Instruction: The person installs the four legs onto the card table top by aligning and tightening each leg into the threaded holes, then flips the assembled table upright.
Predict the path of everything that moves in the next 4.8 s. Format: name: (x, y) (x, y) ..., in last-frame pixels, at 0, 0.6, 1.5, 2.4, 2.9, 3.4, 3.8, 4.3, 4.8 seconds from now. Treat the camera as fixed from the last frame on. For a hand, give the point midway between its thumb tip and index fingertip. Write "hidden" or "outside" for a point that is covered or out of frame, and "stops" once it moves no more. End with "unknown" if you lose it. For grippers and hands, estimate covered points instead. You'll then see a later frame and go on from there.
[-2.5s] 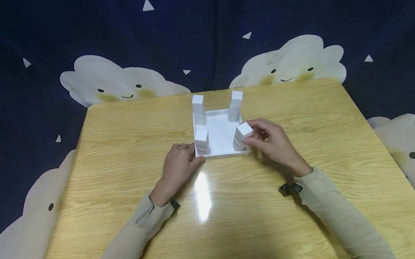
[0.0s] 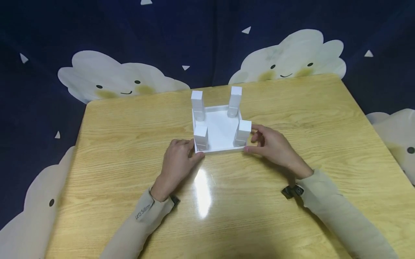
white miniature table (square top): (219, 129) (220, 129) (223, 144) (225, 149) (226, 139) (226, 137) stops
white square table leg: (243, 133) (242, 132) (247, 130) (248, 119) (245, 105) (244, 102) stops
left hand: (202, 147) (204, 151) (202, 155) (192, 153) (196, 137) (195, 132) (198, 132) (203, 145) (204, 146)
right hand: (247, 141) (242, 148) (249, 155) (259, 152) (256, 133) (255, 126) (255, 120) (251, 146) (250, 145)

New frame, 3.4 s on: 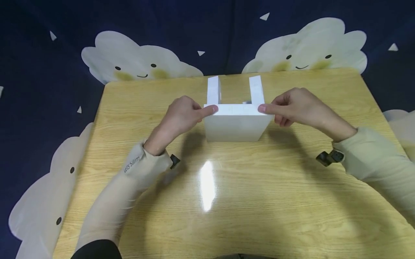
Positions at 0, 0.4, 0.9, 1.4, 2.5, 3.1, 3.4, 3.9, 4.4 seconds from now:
white miniature table (square top): (237, 123) (236, 122) (237, 123) (237, 123) (238, 105) (238, 92) (237, 87) (237, 81) (236, 77)
left hand: (207, 116) (210, 117) (214, 131) (214, 133) (214, 119) (214, 107) (215, 102) (215, 97) (214, 92)
right hand: (267, 114) (266, 108) (260, 135) (259, 135) (265, 123) (265, 110) (265, 105) (264, 97) (262, 91)

